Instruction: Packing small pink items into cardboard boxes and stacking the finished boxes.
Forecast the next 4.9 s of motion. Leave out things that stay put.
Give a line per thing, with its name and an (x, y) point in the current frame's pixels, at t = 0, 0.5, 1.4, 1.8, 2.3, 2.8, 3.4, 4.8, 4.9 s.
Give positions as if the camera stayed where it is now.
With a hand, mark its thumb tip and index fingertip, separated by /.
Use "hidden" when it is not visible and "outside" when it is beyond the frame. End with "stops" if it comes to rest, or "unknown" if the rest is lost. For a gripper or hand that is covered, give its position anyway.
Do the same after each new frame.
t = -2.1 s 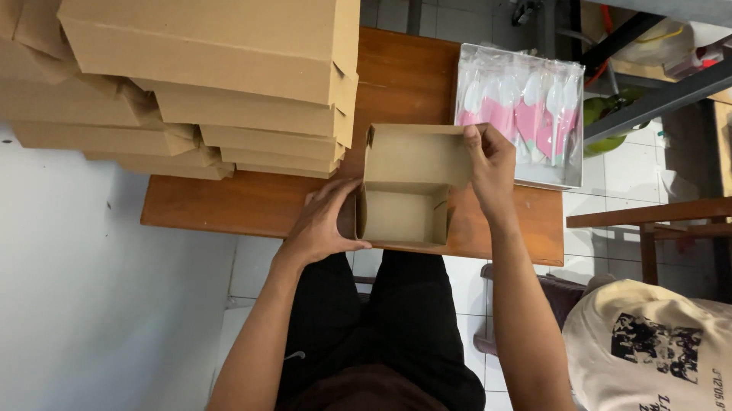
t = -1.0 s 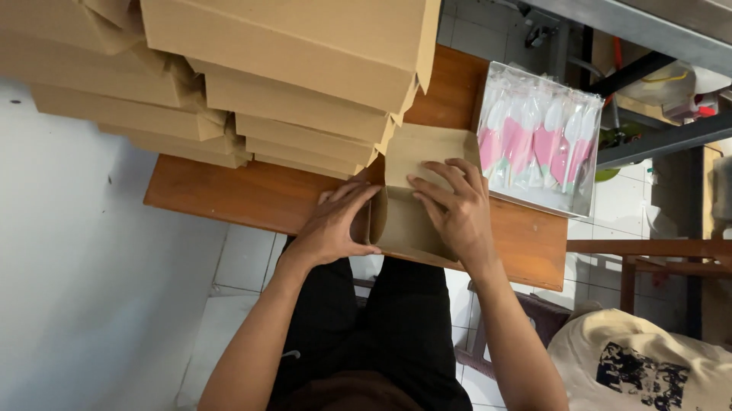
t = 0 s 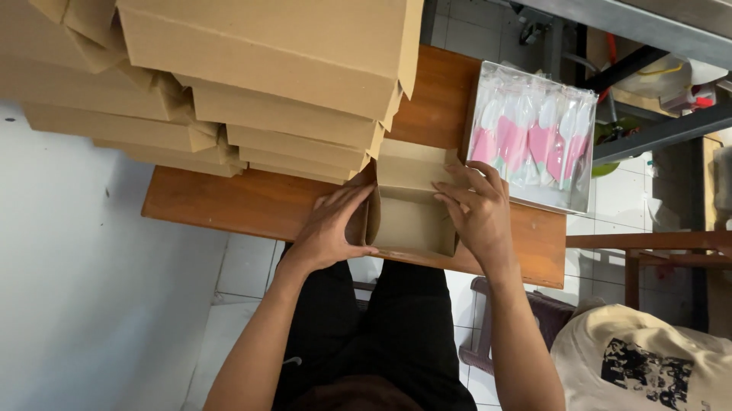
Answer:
wrapped spoon with pink napkin: hidden hidden (513, 136) (524, 147) (494, 198) (458, 213) (406, 211) (410, 236) (410, 236)
right hand: (437, 194)/(438, 188) (444, 196)/(444, 192) (490, 167)/(501, 159) (517, 176)/(554, 151) (478, 221)/(497, 198) (456, 215)/(458, 207) (417, 234)/(414, 217) (457, 229)/(459, 224) (494, 251)/(494, 255)

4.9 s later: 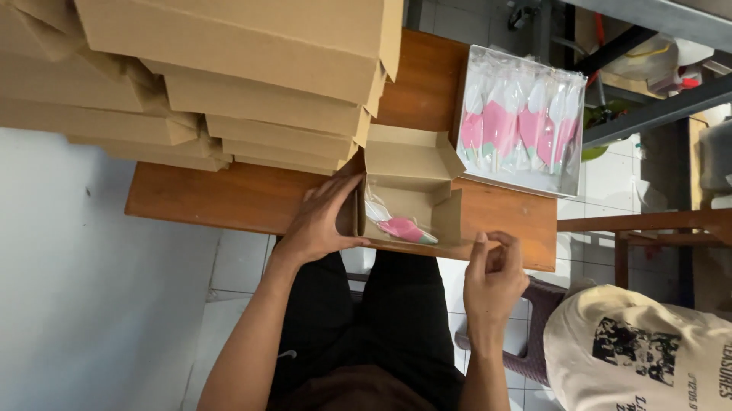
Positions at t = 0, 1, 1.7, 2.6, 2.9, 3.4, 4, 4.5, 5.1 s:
small brown cardboard box: (408, 187) (418, 198) (423, 189) (416, 219) (411, 219) (421, 209) (424, 205) (415, 204) (414, 207)
left hand: (370, 247)/(362, 175) (409, 220)/(383, 169) (382, 183)/(380, 169) (362, 201)/(386, 168) (374, 226)/(378, 175) (379, 222)/(374, 191) (369, 214)/(376, 191) (357, 213)/(361, 200) (360, 219)/(366, 212)
right hand: (486, 236)/(485, 239) (458, 226)/(454, 185) (461, 214)/(468, 191) (488, 218)/(464, 191) (463, 212)/(460, 191) (441, 239)/(454, 201) (448, 252)/(462, 203) (445, 246)/(455, 208) (435, 248)/(442, 215)

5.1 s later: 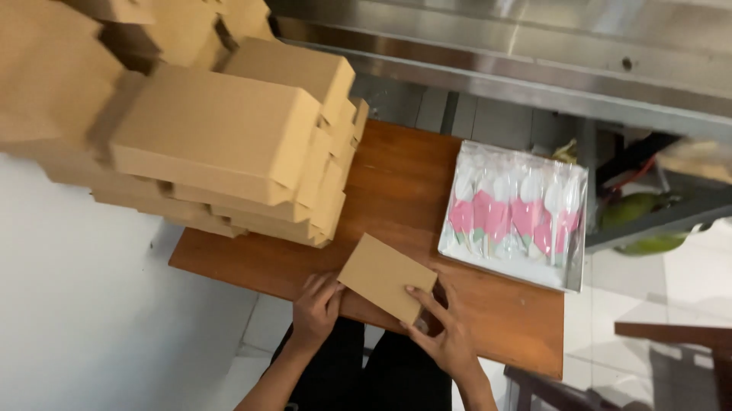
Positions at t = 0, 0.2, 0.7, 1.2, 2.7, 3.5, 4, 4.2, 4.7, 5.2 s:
small brown cardboard box: (388, 280) (386, 279) (419, 262) (346, 26) hidden hidden hidden hidden hidden hidden
small brown cardboard box: hidden hidden hidden hidden (351, 105) (393, 103) (455, 180) (432, 260) (387, 276) (384, 280)
left hand: (338, 285)/(345, 280) (338, 286)/(343, 277) (325, 275)/(330, 263) (317, 272)/(325, 262) (331, 269)/(343, 258) (331, 268)/(346, 258) (328, 264)/(341, 255) (352, 284)/(349, 254) (351, 303)/(354, 226) (348, 307)/(348, 228)
right hand: (403, 323)/(409, 290) (401, 324)/(409, 286) (431, 315)/(441, 276) (377, 92)/(398, 25) (348, 102)/(362, 109) (416, 91)/(433, 98) (478, 193)/(499, 194) (465, 270)/(483, 255) (413, 278)/(433, 252) (402, 320)/(410, 276)

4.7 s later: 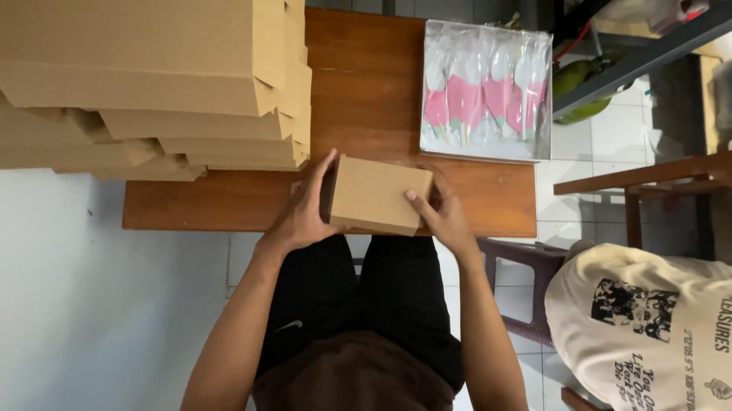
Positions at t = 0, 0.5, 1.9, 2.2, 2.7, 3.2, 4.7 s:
small brown cardboard box: (380, 195) (378, 200) (381, 170) (372, 172) (360, 171) (363, 171) (364, 180)
left hand: (348, 230)/(334, 150) (346, 235)/(327, 153) (347, 241)/(331, 167) (344, 240)/(311, 150) stops
right hand: (407, 191)/(420, 160) (403, 233)/(404, 190) (404, 149)/(417, 125) (392, 145)/(417, 102) (369, 178)/(363, 162) (402, 159)/(397, 125) (386, 208)/(379, 191)

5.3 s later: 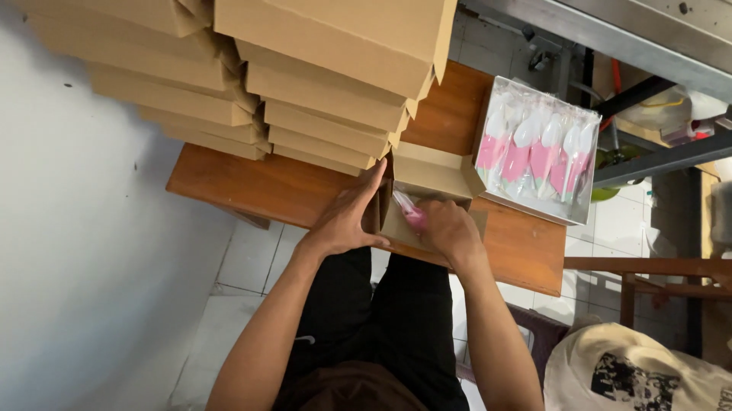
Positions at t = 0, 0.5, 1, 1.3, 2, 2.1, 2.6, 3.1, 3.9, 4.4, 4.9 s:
small brown cardboard box: (429, 200) (427, 199) (429, 200) (430, 198) (432, 196) (432, 196) (435, 191) (436, 203) (424, 219) stops
left hand: (387, 252)/(389, 157) (389, 250)/(385, 159) (392, 253)/(393, 173) (393, 250)/(394, 174) (405, 185)/(397, 162) (405, 187)/(395, 163) (402, 188)/(394, 165) (402, 185)/(399, 168) (377, 194)/(394, 179) (404, 234)/(400, 184) (391, 222)/(393, 179)
right hand: (425, 227)/(428, 228) (506, 243)/(512, 234) (475, 237)/(491, 221) (473, 225)/(465, 219) (464, 228)/(460, 218) (469, 227)/(476, 207) (469, 225)/(470, 202) (470, 230)/(489, 210) (484, 233)/(477, 214) (467, 232)/(468, 213) (431, 268)/(457, 221)

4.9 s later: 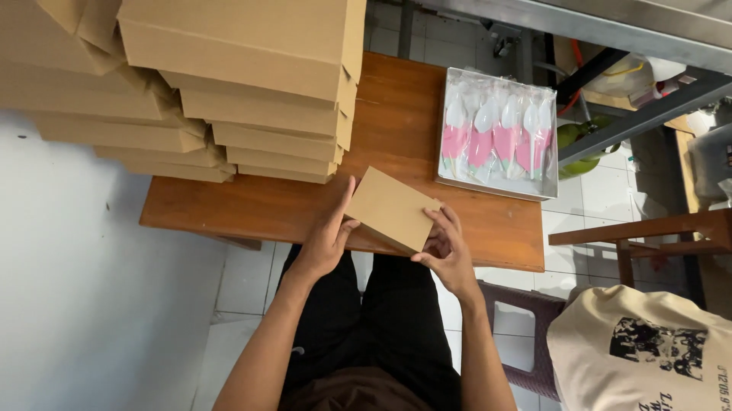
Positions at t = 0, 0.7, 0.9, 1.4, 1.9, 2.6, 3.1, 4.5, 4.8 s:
small brown cardboard box: (392, 211) (393, 213) (398, 211) (387, 219) (382, 220) (484, 157) outside hidden hidden
left hand: (360, 222)/(354, 179) (344, 224)/(358, 217) (352, 225)/(359, 215) (351, 244)/(340, 221) (343, 244)/(338, 222) (346, 251)/(343, 222) (343, 256)/(343, 228) (345, 252)/(345, 223) (338, 249)/(343, 225)
right hand: (409, 260)/(428, 211) (412, 258)/(420, 210) (420, 249)/(430, 206) (427, 246)/(430, 209) (411, 253)/(419, 214) (511, 222)/(543, 169) (383, 30)/outside unknown

